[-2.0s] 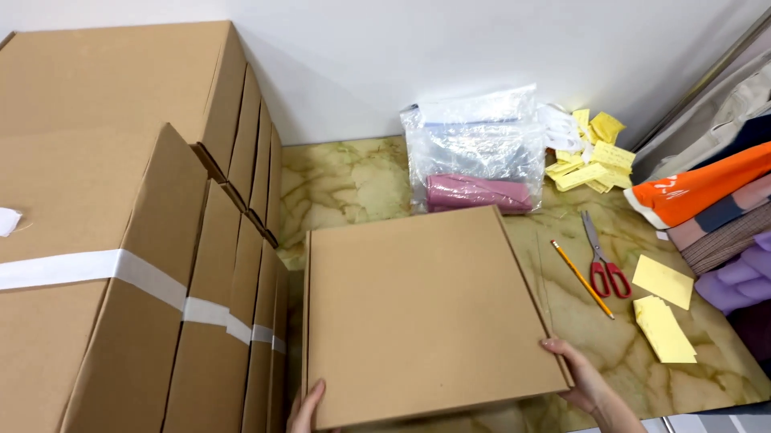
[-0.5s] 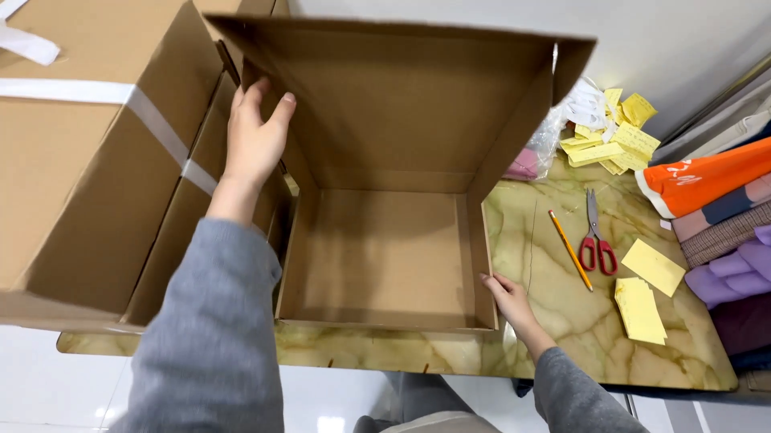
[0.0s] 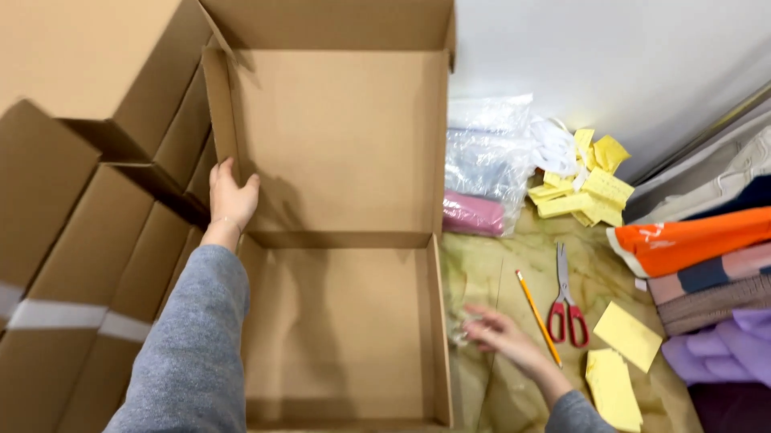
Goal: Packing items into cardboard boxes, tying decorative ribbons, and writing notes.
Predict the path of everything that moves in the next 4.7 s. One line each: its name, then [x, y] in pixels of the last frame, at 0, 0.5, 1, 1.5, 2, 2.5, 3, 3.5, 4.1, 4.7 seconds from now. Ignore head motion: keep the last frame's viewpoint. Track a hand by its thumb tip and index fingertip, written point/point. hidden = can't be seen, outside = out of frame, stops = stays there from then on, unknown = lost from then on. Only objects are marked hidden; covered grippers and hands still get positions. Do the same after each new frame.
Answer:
brown cardboard mailer box: [337, 315] [345, 315] [336, 340] [336, 340] [336, 340] [336, 340] [336, 340] [356, 339] [368, 319] [369, 347]
clear bag with pink garment: [479, 198] [476, 199] [518, 175] [499, 283] [313, 369] [280, 375] [290, 372] [290, 372] [290, 372] hidden
left hand: [256, 177]/[230, 160] [267, 187]/[241, 170] [357, 261]/[355, 245] [341, 268]/[370, 251] [259, 329]/[255, 330] [319, 370]/[301, 337] [281, 277]/[272, 264] [247, 205]/[257, 186] [207, 281]/[249, 272] [207, 430]/[254, 412]
right hand: [464, 326]/[466, 308] [509, 187]/[522, 193] [573, 129]/[577, 157] [679, 197]/[680, 213] [422, 311]/[425, 328] [348, 366]/[354, 322] [408, 352]/[424, 312] [455, 358]/[456, 348] [475, 311]/[482, 310] [498, 404]/[499, 395]

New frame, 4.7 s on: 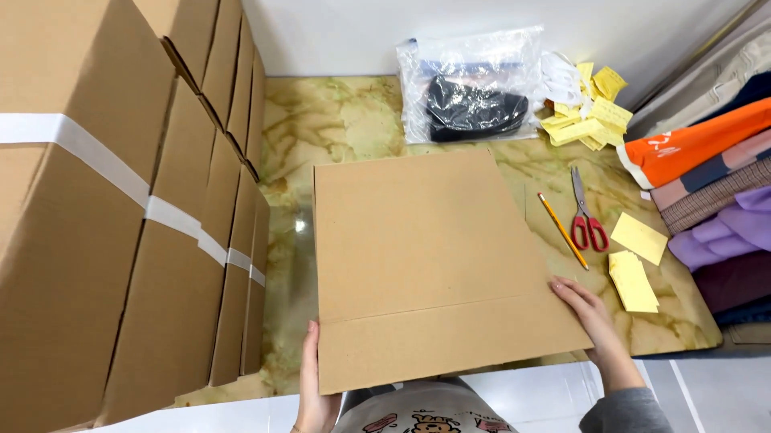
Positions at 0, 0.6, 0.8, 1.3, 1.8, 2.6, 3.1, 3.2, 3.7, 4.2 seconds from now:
brown cardboard mailer box: [428, 259] [427, 256] [458, 254] [452, 222] [446, 237] [411, 235] [408, 227] stops
left hand: [312, 324]/[346, 311] [306, 327]/[314, 316] [281, 321]/[295, 282] [286, 264]/[268, 228] [296, 238]/[278, 195] [291, 301]/[286, 288] [329, 282]/[302, 254] [377, 255]/[360, 229] [486, 194]/[476, 174] [485, 188]/[476, 169]
right hand: [554, 285]/[549, 282] [576, 286]/[551, 287] [642, 265]/[628, 242] [629, 200]/[627, 185] [623, 208]/[616, 186] [533, 290]/[521, 279] [522, 282]/[511, 276] [546, 262]/[535, 256] [594, 114]/[593, 117] [568, 94]/[570, 92]

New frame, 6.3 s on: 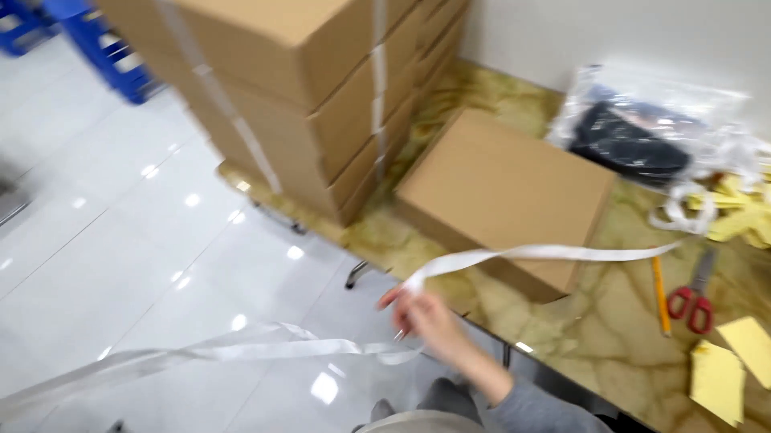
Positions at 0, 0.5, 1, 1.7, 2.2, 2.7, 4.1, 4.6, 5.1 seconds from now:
long white ribbon: [422, 277] [299, 396] [281, 408] [262, 415] [220, 386] [262, 383] [529, 230] [509, 200] [518, 207]
right hand: [404, 302]/[396, 319] outside [434, 306]/[439, 305] [373, 326]/[383, 305] [240, 370]/[244, 372] [361, 335]/[380, 350] [683, 331]/[675, 333] [603, 251]/[603, 254] [535, 214]/[541, 205]

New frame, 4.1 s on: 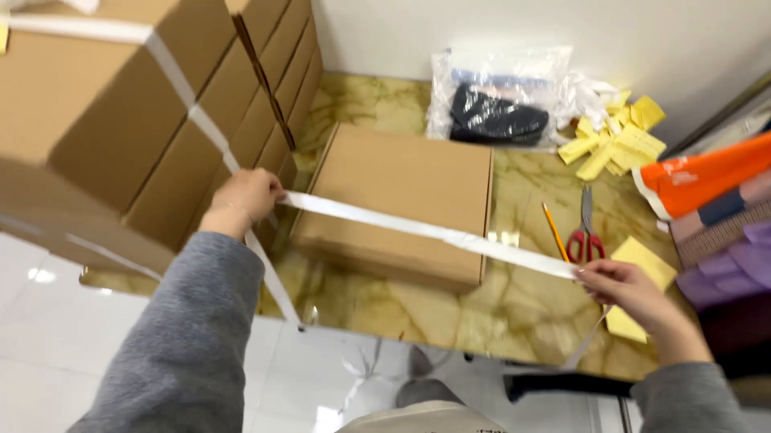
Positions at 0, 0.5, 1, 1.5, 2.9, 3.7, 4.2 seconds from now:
long white ribbon: [428, 231] [410, 199] [417, 206] [418, 208] [428, 206] [421, 210] [408, 197]
left hand: [281, 193]/[281, 199] [290, 179]/[292, 185] [410, 199]/[410, 187] [413, 204]/[409, 199] [423, 205]/[424, 196] [415, 216]/[417, 214] [369, 197]/[367, 201]
right hand: [580, 274]/[576, 277] [505, 218]/[505, 221] [435, 208]/[438, 197] [426, 215]/[434, 213] [434, 201]/[431, 204] [423, 203]/[424, 208] [453, 200]/[455, 210]

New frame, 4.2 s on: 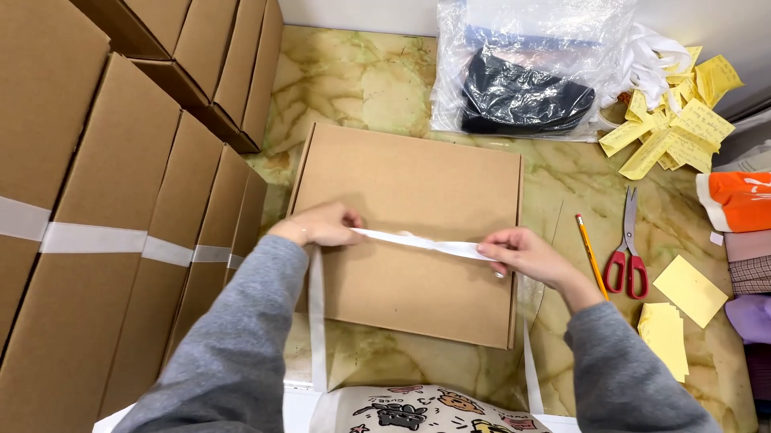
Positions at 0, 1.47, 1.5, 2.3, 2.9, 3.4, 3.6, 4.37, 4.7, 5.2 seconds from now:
brown cardboard mailer box: [406, 231] [406, 231] [406, 231] [406, 231] [428, 250] [481, 206] [491, 255] [461, 299] [450, 280] [450, 280]
long white ribbon: [416, 242] [428, 218] [428, 218] [407, 222] [428, 239] [458, 258] [556, 340] [596, 285] [574, 283] [608, 282]
left hand: [364, 242]/[361, 242] [285, 190]/[286, 191] [281, 188]/[280, 191] [287, 205]/[290, 202] [313, 237]/[328, 238] [291, 198]/[305, 197] [301, 218]/[302, 203] [323, 258]/[329, 248] [285, 276]/[306, 245] [249, 273]/[261, 241]
right hand: [477, 250]/[478, 263] [533, 238]/[535, 245] [532, 239]/[533, 245] [523, 244]/[521, 238] [527, 266]/[521, 260] [584, 232]/[581, 209] [583, 236]/[580, 209] [585, 277]/[580, 257] [572, 284]/[568, 277] [641, 267]/[657, 260]

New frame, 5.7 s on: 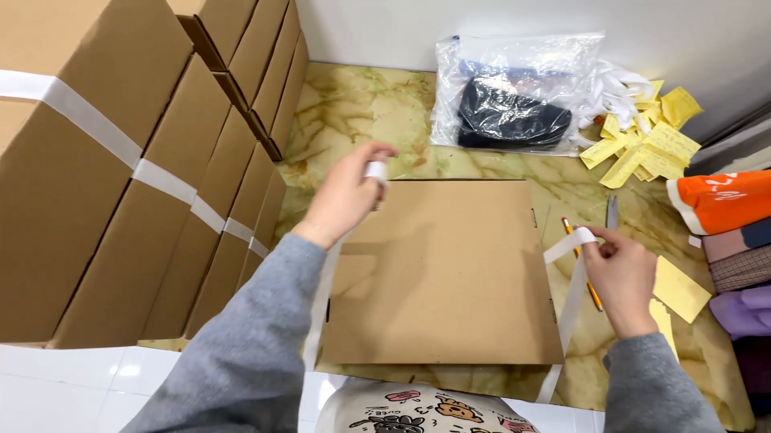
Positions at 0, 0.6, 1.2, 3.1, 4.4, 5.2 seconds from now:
long white ribbon: [566, 245] [505, 220] [485, 246] [426, 248] [429, 258] [450, 251]
left hand: [379, 185]/[411, 159] [554, 196]/[570, 189] [493, 231]/[486, 234] [349, 377]/[320, 361] [414, 288]/[405, 290] [436, 286]/[445, 292]
right hand: [580, 235]/[575, 232] [520, 204]/[509, 215] [497, 227]/[484, 239] [527, 87]/[533, 45] [574, 127]/[545, 97] [474, 225]/[481, 222]

